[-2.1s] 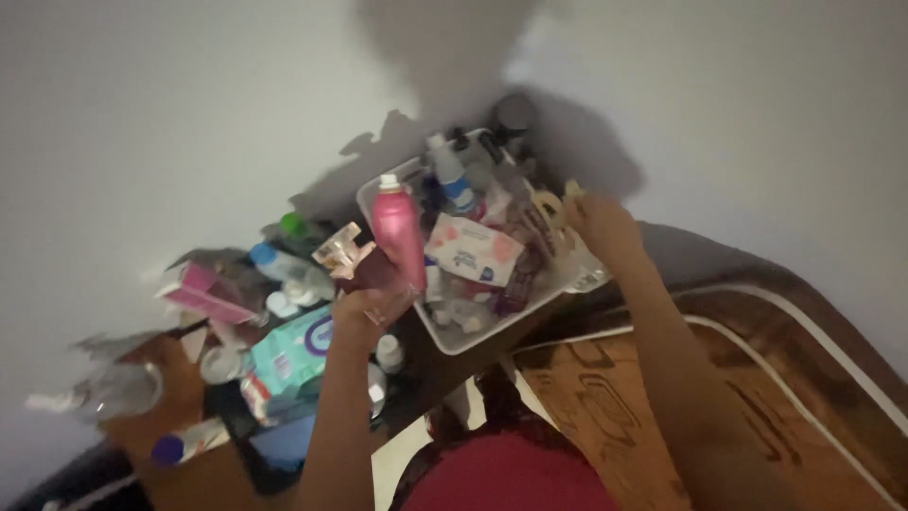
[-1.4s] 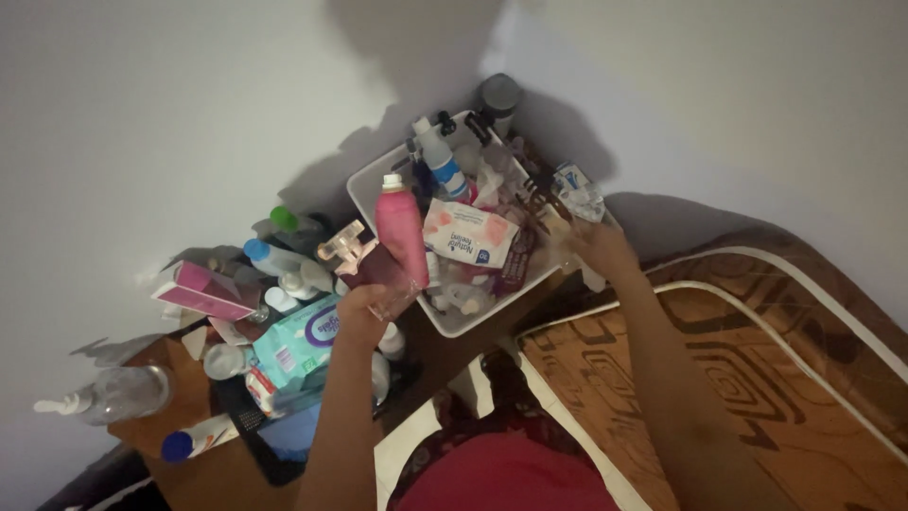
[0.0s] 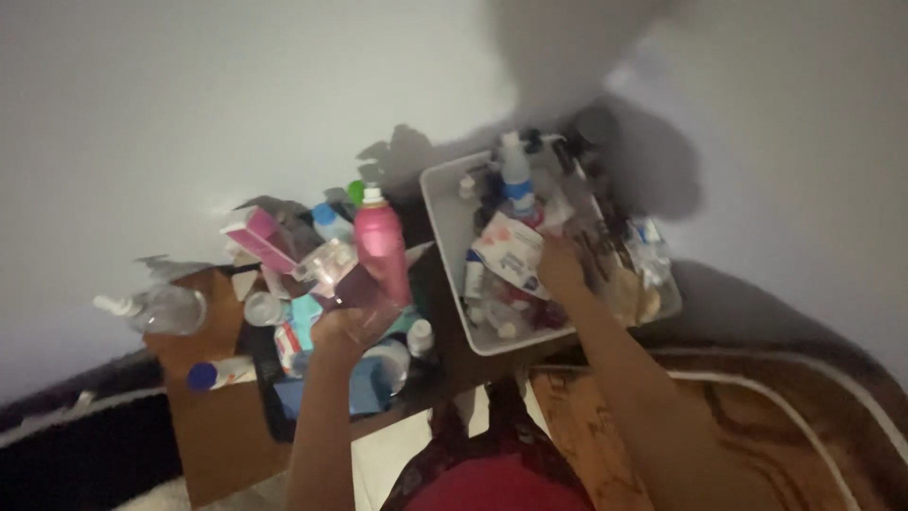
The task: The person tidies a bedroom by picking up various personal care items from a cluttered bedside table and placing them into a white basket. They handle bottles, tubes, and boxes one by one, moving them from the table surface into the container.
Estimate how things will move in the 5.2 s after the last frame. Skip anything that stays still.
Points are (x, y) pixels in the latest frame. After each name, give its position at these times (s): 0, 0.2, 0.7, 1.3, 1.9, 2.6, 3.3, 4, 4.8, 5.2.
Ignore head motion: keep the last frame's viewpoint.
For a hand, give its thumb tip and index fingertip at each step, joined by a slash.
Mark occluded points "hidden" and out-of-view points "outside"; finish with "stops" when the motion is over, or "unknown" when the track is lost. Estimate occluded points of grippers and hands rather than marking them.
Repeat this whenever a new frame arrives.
dark pink glass perfume bottle: (350, 291) (332, 297) (284, 312) outside outside outside outside outside outside outside
pink spray can: (382, 247) (349, 245) (281, 266) outside outside outside (138, 471) outside stops
white and pink wet wipes pack: (516, 254) (514, 253) (514, 211) (216, 367) (247, 388) outside stops
white wet wipe: hidden hidden hidden hidden hidden hidden hidden (135, 458) outside outside
left hand: (352, 309)/(366, 280) (334, 319)/(348, 281) (293, 340)/(297, 294) outside outside outside outside outside outside outside
right hand: (538, 244)/(541, 228) (526, 257)/(532, 239) (528, 216)/(536, 210) (276, 351)/(267, 334) (269, 386)/(273, 384) outside/(77, 499) (195, 438)/(175, 408) (137, 454)/(115, 448) outside outside

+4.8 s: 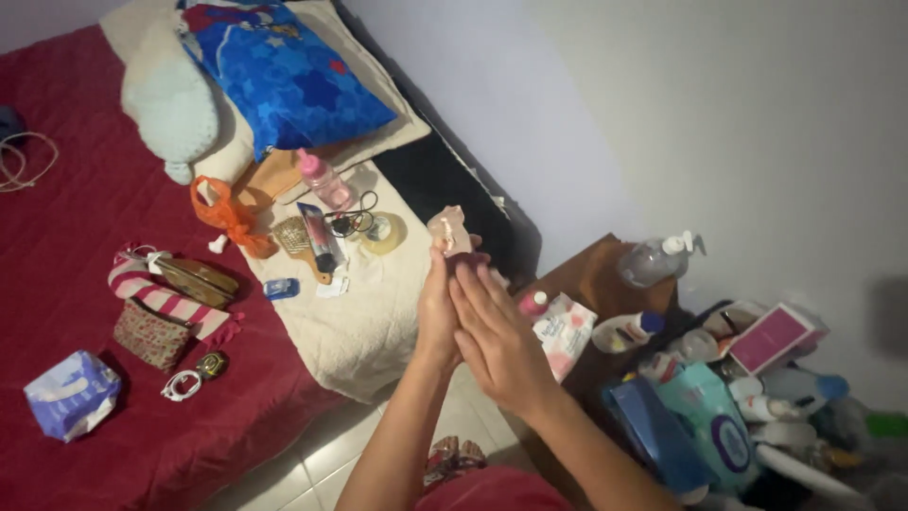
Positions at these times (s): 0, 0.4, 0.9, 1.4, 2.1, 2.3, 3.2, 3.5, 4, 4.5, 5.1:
dark pink glass perfume bottle: (460, 255) (459, 247) (474, 275) (498, 257) (443, 245) (444, 251) (459, 251) (460, 264) (457, 266) (482, 275) (508, 254)
white wet wipe: (517, 280) (492, 265) (497, 262) (522, 285) (443, 309) (464, 242) (484, 284) (502, 280) (509, 303) (513, 263) (522, 249)
left hand: (432, 253)/(475, 243) (419, 265)/(466, 236) (428, 254)/(483, 235) (469, 239)/(457, 203) (423, 249)/(447, 195) (437, 243)/(468, 193) (440, 224)/(470, 211) (440, 227)/(466, 222) (440, 241)/(470, 213) (511, 308)/(505, 213) (524, 269)/(471, 201)
right hand: (458, 330)/(456, 279) (445, 322)/(442, 264) (498, 270)/(503, 236) (507, 275)/(509, 255) (440, 328)/(456, 262) (459, 257)/(475, 195) (476, 294)/(470, 276) (517, 279)/(489, 261) (525, 301)/(496, 293) (514, 280)/(525, 224) (498, 256)/(492, 247)

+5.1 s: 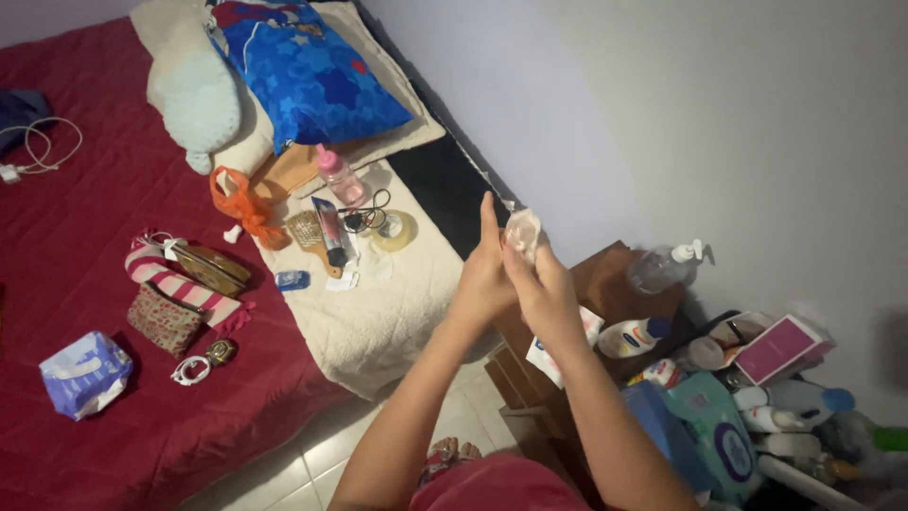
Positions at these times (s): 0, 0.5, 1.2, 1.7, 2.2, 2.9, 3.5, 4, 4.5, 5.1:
dark pink glass perfume bottle: (519, 247) (525, 256) (514, 272) (502, 258) (508, 278) (461, 216) (389, 190) (400, 195) stops
white wet wipe: (533, 241) (594, 226) (512, 253) (503, 251) (500, 249) (480, 227) (421, 219) (419, 220) (456, 221) (537, 308)
left hand: (534, 262)/(485, 195) (518, 258)/(489, 195) (528, 292)/(496, 213) (503, 283)/(471, 210) (531, 309)/(509, 231) (493, 255)/(422, 200) (406, 215)/(398, 213) (410, 218)/(409, 219) (440, 220)/(443, 218) (519, 287)/(527, 265)
right hand: (511, 247)/(504, 240) (584, 238)/(590, 211) (521, 240)/(514, 241) (503, 280)/(487, 259) (518, 250)/(499, 228) (461, 231)/(466, 224) (414, 209)/(416, 212) (417, 220)/(414, 221) (459, 209)/(461, 210) (545, 309)/(552, 319)

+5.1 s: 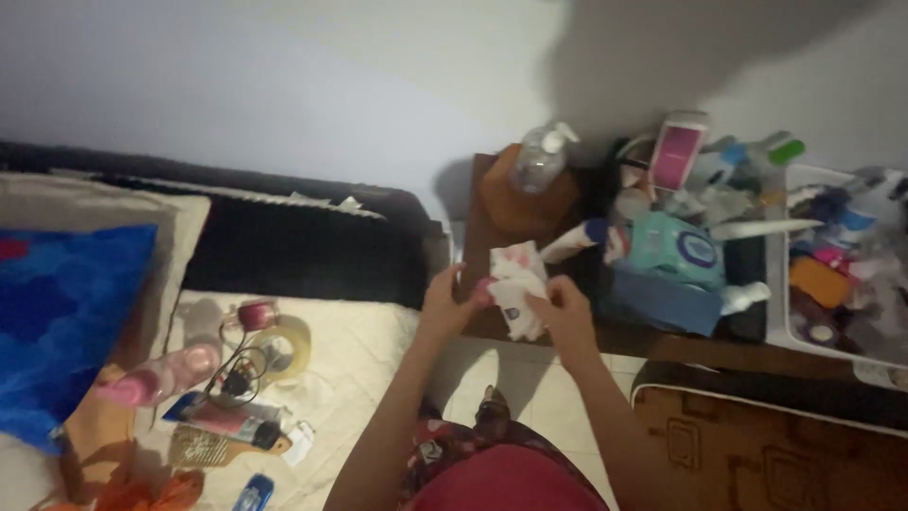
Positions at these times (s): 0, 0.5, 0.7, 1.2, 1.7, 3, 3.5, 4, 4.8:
pink spray can: (484, 291) (506, 301) (527, 309) (489, 399) outside outside outside outside outside
white wet wipe: (519, 305) (580, 308) (544, 278) (459, 376) (232, 471) outside outside outside (301, 497)
left hand: (479, 297)/(461, 267) (520, 309)/(491, 274) (530, 304)/(509, 276) (421, 336)/(471, 291) (200, 492)/(241, 414) outside outside outside outside
right hand: (527, 299)/(541, 303) (586, 305)/(586, 292) (551, 286)/(550, 255) (478, 399)/(440, 361) outside/(233, 426) outside outside outside (268, 496)/(284, 447)

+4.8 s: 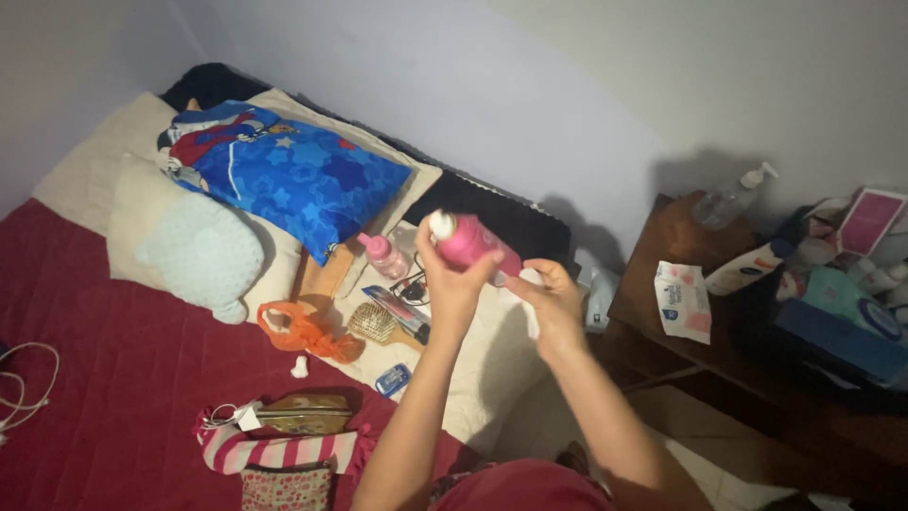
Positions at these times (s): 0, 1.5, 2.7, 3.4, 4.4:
pink spray can: (475, 248) (501, 282) (479, 270) stops
white wet wipe: (531, 295) hidden (684, 319) outside outside
left hand: (495, 252)/(434, 211) (491, 297)/(465, 290) (678, 282)/(692, 290) outside outside
right hand: (517, 279)/(531, 260) (491, 268)/(496, 273) (713, 340)/(698, 323) outside outside

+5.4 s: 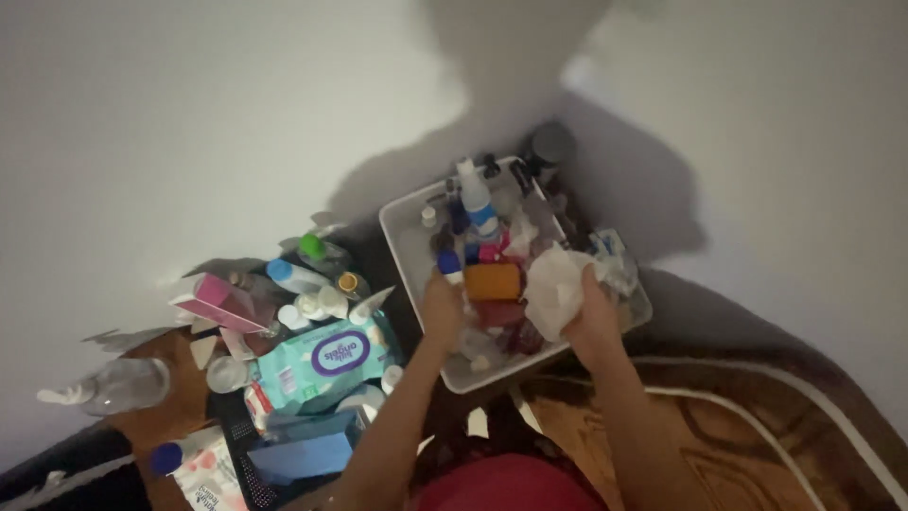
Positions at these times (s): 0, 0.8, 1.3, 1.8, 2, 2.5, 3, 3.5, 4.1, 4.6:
white wet wipe: (558, 290) (530, 248) (513, 260) (537, 287) (470, 276) (419, 331) (370, 327) (247, 453) (235, 402) (219, 413)
roll-on deodorant with blue cap: (450, 270) (534, 222) (509, 236) (516, 267) (433, 298) (367, 397) (386, 455) outside (108, 482) (141, 427)
left hand: (458, 284)/(442, 272) (472, 282)/(478, 263) (473, 252)/(499, 235) (517, 283)/(461, 247) (446, 323)/(394, 285) (387, 368)/(340, 375) (406, 419)/(384, 435) outside (116, 461)/(81, 471) (174, 411)/(132, 412)
right hand: (589, 266)/(568, 261) (507, 241)/(507, 232) (492, 239)/(497, 202) (531, 193)/(495, 225) (458, 264)/(429, 278) (396, 301)/(381, 319) (345, 333)/(354, 345) (198, 446)/(213, 452) (194, 377)/(203, 391) (200, 415)/(214, 388)

